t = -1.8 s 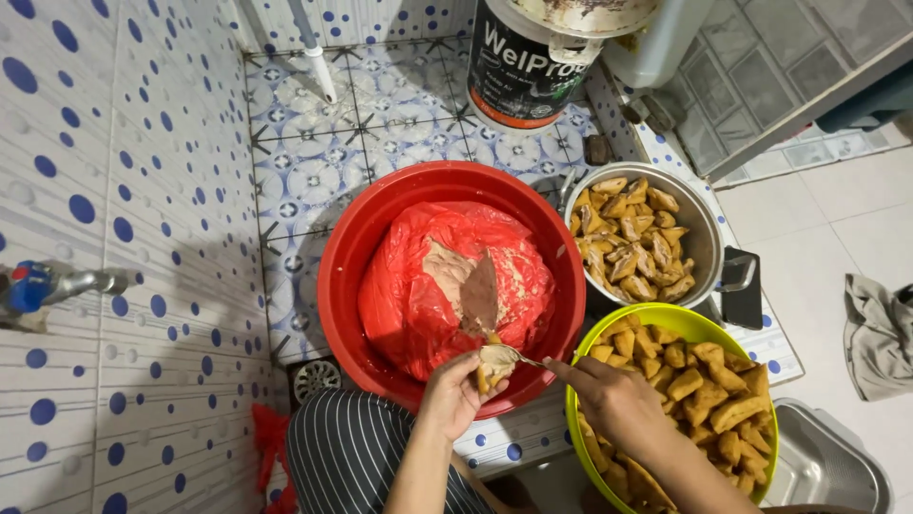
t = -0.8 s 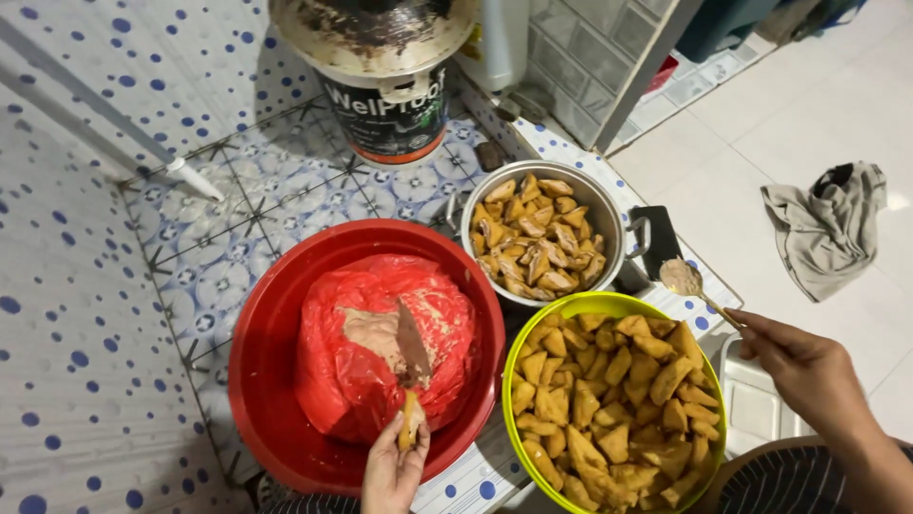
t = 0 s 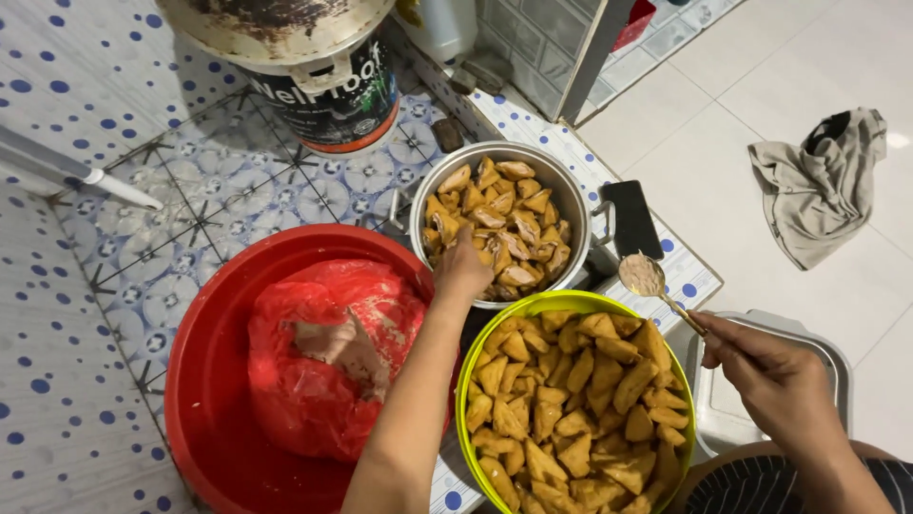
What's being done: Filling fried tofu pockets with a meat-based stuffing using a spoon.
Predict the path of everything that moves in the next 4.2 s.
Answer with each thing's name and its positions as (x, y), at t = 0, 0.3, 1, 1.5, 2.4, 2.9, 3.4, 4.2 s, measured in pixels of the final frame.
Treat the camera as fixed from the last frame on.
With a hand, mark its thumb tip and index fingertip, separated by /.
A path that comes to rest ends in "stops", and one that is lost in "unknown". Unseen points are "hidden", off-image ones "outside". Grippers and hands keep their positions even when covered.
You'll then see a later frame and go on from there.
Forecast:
gold metal spoon: (668, 301) (676, 297) (724, 296) (598, 377) (395, 419) (379, 416) (377, 421) (365, 397)
fried tofu pocket: hidden hidden hidden (470, 441) (397, 453) (388, 442) (391, 452) (368, 438)
left hand: (481, 269)/(463, 224) (479, 254)/(475, 228) (551, 422)/(541, 404) (479, 449)/(467, 424) (406, 467)/(395, 427) (385, 449)/(387, 426) (386, 454)/(384, 440) (375, 454)/(367, 415)
right hand: (717, 348)/(701, 317) (717, 343)/(705, 320) (739, 336)/(718, 328) (601, 413)/(596, 410) (396, 462)/(400, 453) (407, 449)/(396, 447) (408, 447)/(395, 443) (383, 420)/(378, 400)

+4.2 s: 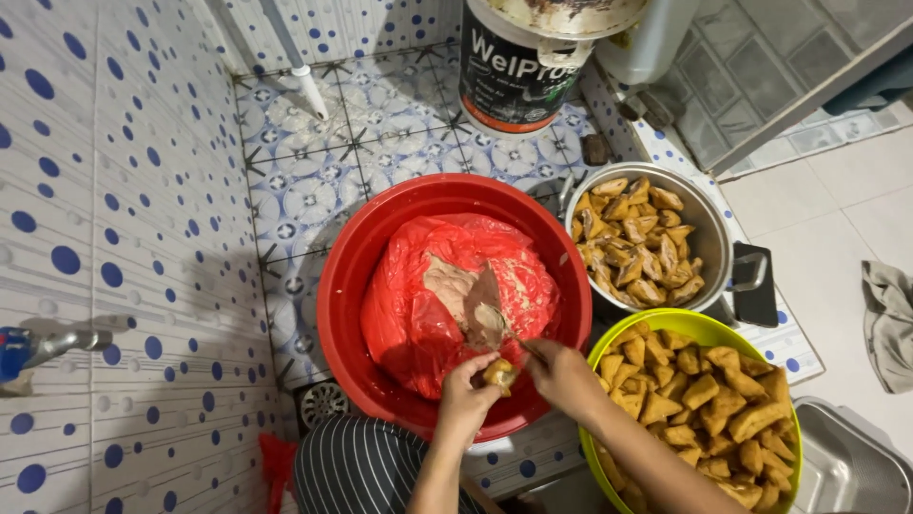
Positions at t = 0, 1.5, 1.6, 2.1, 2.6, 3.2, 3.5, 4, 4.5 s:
gold metal spoon: (511, 336) hidden hidden (505, 321) (501, 348) (507, 358) (517, 363) (540, 355) (518, 369)
fried tofu pocket: (498, 374) (482, 356) (482, 356) (454, 344) (473, 354) (475, 353) (481, 351) (462, 340) (476, 348)
left hand: (505, 389)/(498, 355) (485, 369)/(479, 335) (484, 368)/(477, 335) (459, 355)/(441, 328) (478, 361)/(475, 345) (478, 366)/(477, 351) (473, 369)/(472, 355) (469, 355)/(447, 327) (482, 363)/(463, 330)
right hand: (526, 361)/(519, 343) (509, 319)/(506, 313) (505, 328)/(497, 309) (539, 329)/(528, 337) (534, 381)/(523, 354) (548, 393)/(531, 366) (555, 402)/(539, 374) (573, 392)/(562, 366) (550, 391)/(533, 374)

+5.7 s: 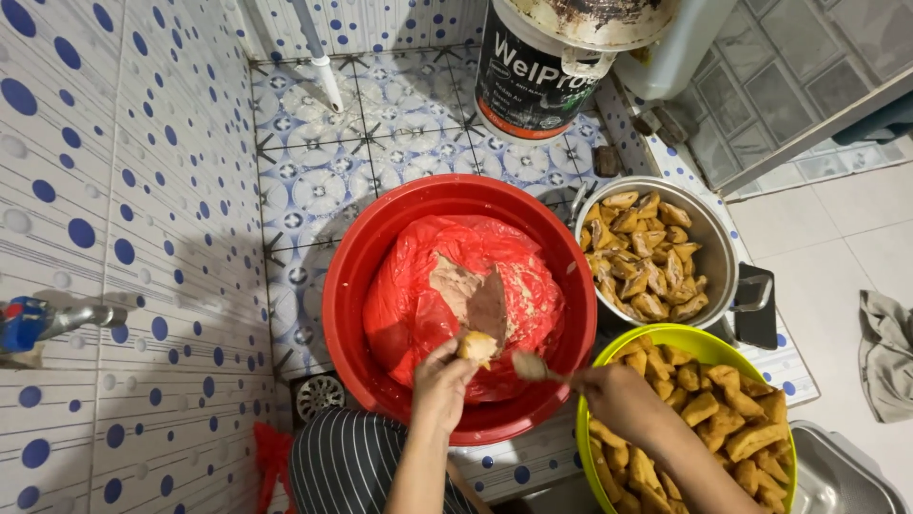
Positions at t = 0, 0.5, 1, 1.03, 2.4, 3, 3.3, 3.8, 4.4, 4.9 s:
gold metal spoon: (553, 376) (499, 320) hidden hidden (500, 349) (513, 363) (540, 362) (525, 375) (526, 368) (579, 324)
fried tofu pocket: (476, 347) (436, 334) (435, 329) (435, 330) (462, 342) (473, 349) (450, 337) (483, 351) (489, 365) (490, 366)
left hand: (474, 362)/(468, 339) (439, 347)/(419, 323) (438, 341)/(417, 319) (437, 341)/(417, 319) (456, 350)/(458, 331) (457, 356)/(462, 345) (443, 348)/(441, 330) (478, 364)/(474, 331) (480, 361)/(483, 342) (485, 365)/(491, 349)
right hand: (587, 388)/(563, 386) (525, 331)/(509, 318) (490, 309)/(483, 296) (493, 310)/(483, 296) (530, 378)/(514, 354) (565, 398)/(534, 368) (578, 398)/(558, 371) (562, 397)/(543, 384) (565, 394)/(540, 371) (632, 358)/(605, 327)

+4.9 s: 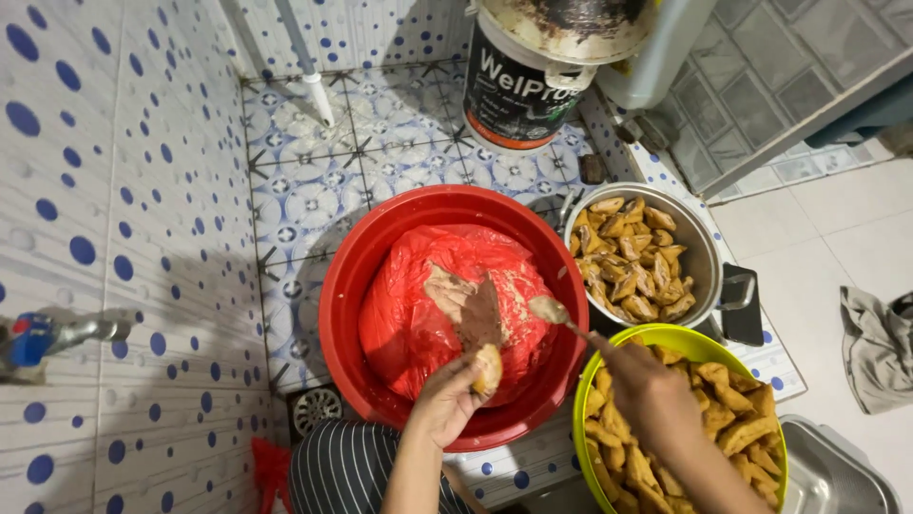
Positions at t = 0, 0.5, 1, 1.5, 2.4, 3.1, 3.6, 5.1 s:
gold metal spoon: (569, 324) (799, 347) (848, 374) (840, 380) (844, 385) (870, 398) (619, 429) (518, 363)
fried tofu pocket: (485, 370) (474, 371) (532, 318) (638, 225) hidden hidden hidden hidden
fried tofu pocket: hidden hidden hidden hidden hidden (653, 407) (603, 453) (512, 397)
left hand: (480, 369)/(485, 354) (460, 358)/(472, 359) (538, 309)/(526, 305) (649, 235)/(632, 219) (664, 416)/(654, 415) (660, 422)/(644, 407) (618, 469)/(620, 450) (506, 399)/(509, 388)
right hand: (621, 356)/(594, 327) (839, 411)/(826, 372) (881, 423)/(873, 398) (879, 429)/(869, 402) (881, 435)/(867, 410) (889, 437)/(868, 421) (607, 471)/(616, 463) (522, 401)/(513, 390)

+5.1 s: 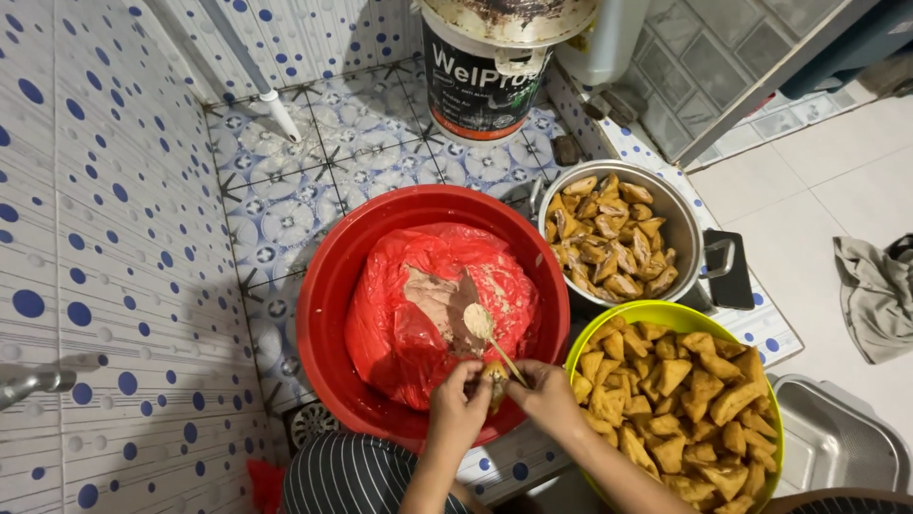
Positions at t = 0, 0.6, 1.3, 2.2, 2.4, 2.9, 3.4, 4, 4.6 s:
gold metal spoon: (496, 347) (490, 342) (494, 338) hidden hidden hidden (492, 329) (473, 349) (480, 359)
fried tofu pocket: (494, 381) (488, 381) (489, 380) (472, 365) (472, 364) (451, 355) (436, 346) (445, 350) (445, 357)
left hand: (488, 384)/(491, 372) (479, 378)/(487, 371) (485, 381)/(487, 366) (470, 368)/(469, 351) (469, 367)/(469, 349) (444, 360)/(438, 343) (431, 351)/(427, 337) (437, 355)/(434, 349) (428, 360)/(432, 343)
right hand: (504, 384)/(494, 374) (503, 378)/(493, 371) (500, 373)/(497, 353) (489, 307)/(465, 277) (492, 309)/(484, 291) (501, 316)/(457, 289) (524, 341)/(507, 340) (502, 385)/(486, 354) (541, 389)/(500, 361)

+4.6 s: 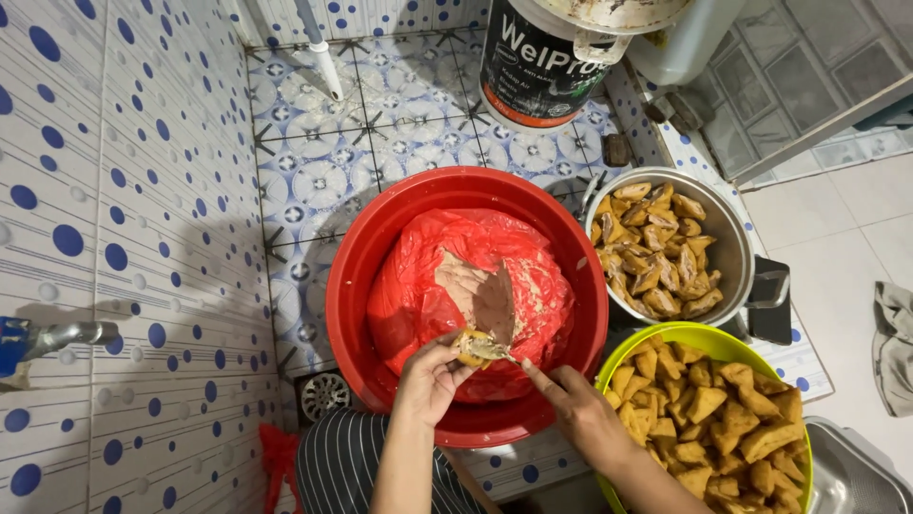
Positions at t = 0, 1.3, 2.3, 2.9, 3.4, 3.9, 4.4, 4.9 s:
gold metal spoon: (508, 357) (523, 370) hidden hidden (524, 327) (499, 345) (508, 363) (551, 349)
fried tofu pocket: (474, 350) (489, 350) (450, 326) (447, 325) (454, 329) (465, 337) (466, 347) (467, 333)
left hand: (456, 350)/(461, 334) (483, 359)/(476, 330) (443, 328)/(435, 313) (439, 327)/(432, 312) (445, 328)/(441, 314) (445, 335)/(455, 326) (447, 338)/(457, 332) (456, 336)/(455, 316)
right hand: (566, 396)/(532, 363) (559, 392)/(536, 375) (497, 302)/(488, 279) (509, 321)/(512, 323) (561, 344)/(549, 335) (546, 387)/(519, 357) (563, 400)/(527, 365) (583, 386)/(573, 360)

